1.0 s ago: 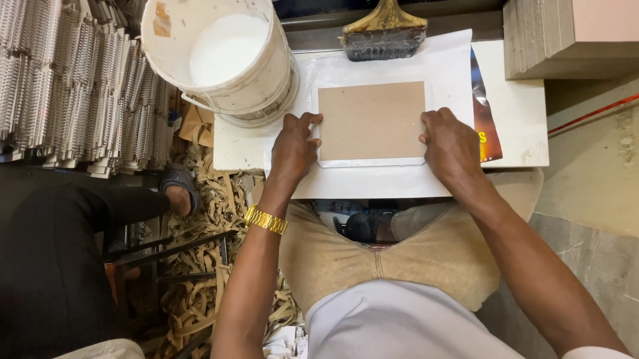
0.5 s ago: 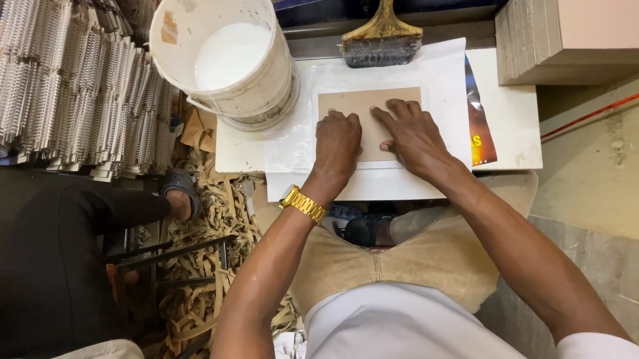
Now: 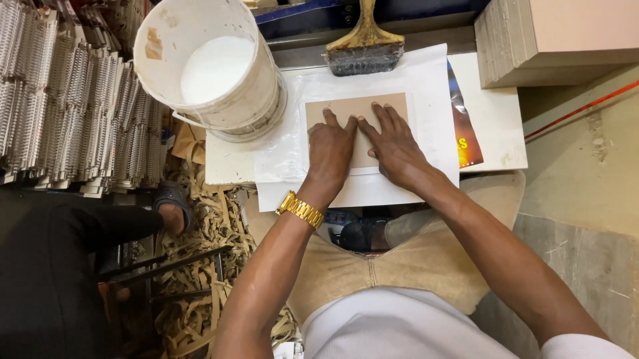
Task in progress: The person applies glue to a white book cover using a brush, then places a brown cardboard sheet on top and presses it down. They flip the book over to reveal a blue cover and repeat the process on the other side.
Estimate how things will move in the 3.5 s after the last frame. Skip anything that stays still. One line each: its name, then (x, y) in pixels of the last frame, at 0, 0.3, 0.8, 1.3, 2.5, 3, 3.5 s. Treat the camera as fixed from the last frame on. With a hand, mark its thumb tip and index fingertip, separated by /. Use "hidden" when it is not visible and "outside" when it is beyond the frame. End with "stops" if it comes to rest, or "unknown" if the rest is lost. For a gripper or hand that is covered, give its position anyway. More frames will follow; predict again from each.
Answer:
cardboard-backed blue book cover: (357, 133) (357, 133) (357, 133) (356, 138) (356, 132) (410, 134) (284, 216)
left hand: (337, 156)/(353, 120) (338, 152)/(353, 120) (343, 157)/(344, 130) (314, 175)/(318, 164) (346, 198)/(343, 187) (360, 214)/(344, 192) (256, 253)/(243, 257)
right hand: (369, 149)/(359, 123) (371, 151)/(360, 123) (370, 150)/(359, 127) (348, 180)/(346, 161) (346, 164)/(349, 156) (469, 109)/(465, 108) (402, 164)/(389, 166)

